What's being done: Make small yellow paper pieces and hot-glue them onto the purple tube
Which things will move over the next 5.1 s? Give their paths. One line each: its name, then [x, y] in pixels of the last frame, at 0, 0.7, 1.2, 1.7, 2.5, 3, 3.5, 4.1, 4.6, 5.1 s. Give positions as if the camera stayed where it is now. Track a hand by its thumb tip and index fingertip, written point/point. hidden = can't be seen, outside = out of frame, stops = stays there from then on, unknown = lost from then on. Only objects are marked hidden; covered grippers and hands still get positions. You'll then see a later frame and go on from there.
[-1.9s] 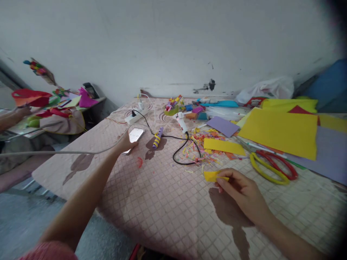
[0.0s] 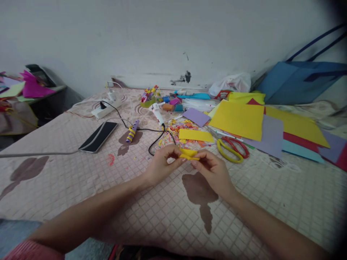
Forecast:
small yellow paper piece: [189, 154] [185, 158] [183, 159] [183, 162] [186, 164] [185, 164] [186, 165] [185, 163] [186, 173] [187, 172]
left hand: [187, 160]/[184, 159] [188, 161]/[180, 149] [188, 161]/[182, 153] [188, 163]/[183, 155] [186, 159]/[182, 163] [186, 159]/[181, 163] [188, 166]/[183, 166] [188, 163]/[183, 164] [190, 170]/[182, 172] [188, 162]/[183, 168]
right hand: [193, 161]/[194, 161] [190, 159]/[192, 154] [189, 160]/[190, 163] [189, 162]/[191, 167] [194, 154]/[189, 164] [188, 162]/[192, 169] [193, 156]/[191, 168] [188, 163]/[191, 169] stops

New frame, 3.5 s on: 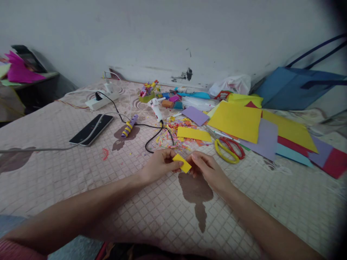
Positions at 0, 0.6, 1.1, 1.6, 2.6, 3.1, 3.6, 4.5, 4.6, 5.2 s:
small yellow paper piece: [183, 163] [182, 161] [183, 171] [184, 170] [186, 165] [186, 163] [185, 161] [181, 167] [182, 165] [185, 160]
left hand: [185, 164]/[180, 164] [186, 161]/[180, 163] [187, 169]/[179, 170] [185, 160]/[180, 166] [188, 166]/[182, 172] [191, 172]/[184, 177] [189, 167]/[183, 168] [184, 160]/[179, 165] [185, 162]/[178, 168] [186, 171]/[180, 174]
right hand: [191, 155]/[188, 166] [186, 161]/[188, 167] [183, 164]/[187, 169] [185, 163]/[189, 168] [188, 159]/[191, 166] [188, 158]/[191, 164] [187, 159]/[191, 166] [184, 162]/[187, 168] stops

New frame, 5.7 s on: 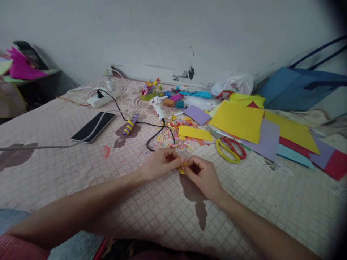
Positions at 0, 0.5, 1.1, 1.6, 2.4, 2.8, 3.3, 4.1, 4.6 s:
small yellow paper piece: [183, 168] [182, 164] [191, 162] [184, 156] [184, 158] [181, 157] [181, 157] [180, 160] [179, 162]
left hand: [186, 160]/[181, 165] [180, 168]/[184, 161] [184, 156]/[187, 157] [183, 157]/[180, 148] [184, 158]/[181, 147] [182, 153]/[177, 150] [182, 154]/[177, 153] [181, 152]/[179, 155] [182, 155]/[180, 154]
right hand: [183, 167]/[187, 172] [186, 161]/[187, 166] [198, 160]/[194, 160] [192, 158]/[194, 148] [187, 163]/[188, 154] [190, 160]/[191, 157] [188, 163]/[187, 158] [190, 162]/[184, 162] [189, 163]/[185, 164]

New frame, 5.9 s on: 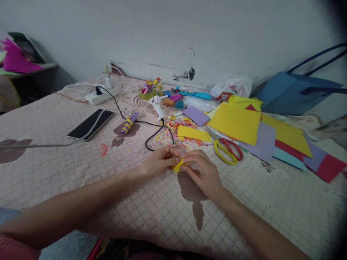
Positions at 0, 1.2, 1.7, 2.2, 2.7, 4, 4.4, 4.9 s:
small yellow paper piece: [178, 165] [182, 164] [181, 166] [182, 164] [181, 171] [178, 169] [182, 162] [183, 159]
left hand: [183, 160]/[179, 159] [184, 164]/[185, 162] [180, 163]/[182, 165] [184, 165]/[181, 167] [184, 165]/[180, 169] [185, 164]/[177, 168] stops
right hand: [185, 166]/[182, 164] [188, 162]/[185, 161] [186, 164]/[185, 165] [186, 164]/[186, 167] [183, 167]/[185, 172] [182, 168]/[186, 174] [189, 155]/[186, 167] [191, 153]/[186, 164]

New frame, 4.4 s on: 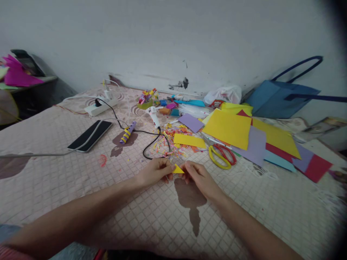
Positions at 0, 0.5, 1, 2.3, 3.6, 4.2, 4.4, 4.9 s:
small yellow paper piece: [178, 170] [178, 167] [175, 174] [180, 166] [182, 161] [181, 163] [181, 165] [180, 166]
left hand: [179, 168]/[171, 174] [178, 167]/[171, 174] [180, 169]/[173, 173] [182, 169]/[175, 174] [182, 160]/[180, 160] [179, 159]/[178, 159] [181, 160]/[179, 162] [181, 162]/[180, 164]
right hand: [184, 163]/[182, 175] [186, 161]/[182, 172] [178, 172]/[181, 178] [180, 167]/[182, 171] [184, 162]/[185, 160] [185, 163]/[183, 162] [184, 164]/[182, 163] [182, 164]/[180, 163]

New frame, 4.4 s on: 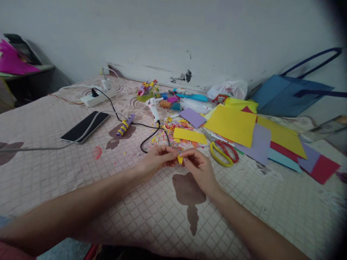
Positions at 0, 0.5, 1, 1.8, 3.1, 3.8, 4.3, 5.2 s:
small yellow paper piece: [180, 160] [179, 161] [178, 161] [178, 159] [181, 161] [177, 162] [176, 160] [184, 147]
left hand: [180, 155]/[179, 156] [180, 156]/[179, 158] [180, 157]/[179, 160] [179, 155]/[175, 159] [180, 161]/[176, 163] [183, 164]/[176, 168] [184, 165]/[177, 167] [187, 144]/[180, 148]
right hand: [184, 159]/[181, 158] [181, 158]/[180, 158] [180, 159]/[181, 157] [176, 162]/[182, 168] [188, 154]/[181, 164] [181, 160]/[184, 169] [181, 159]/[183, 167] [215, 151]/[225, 151]

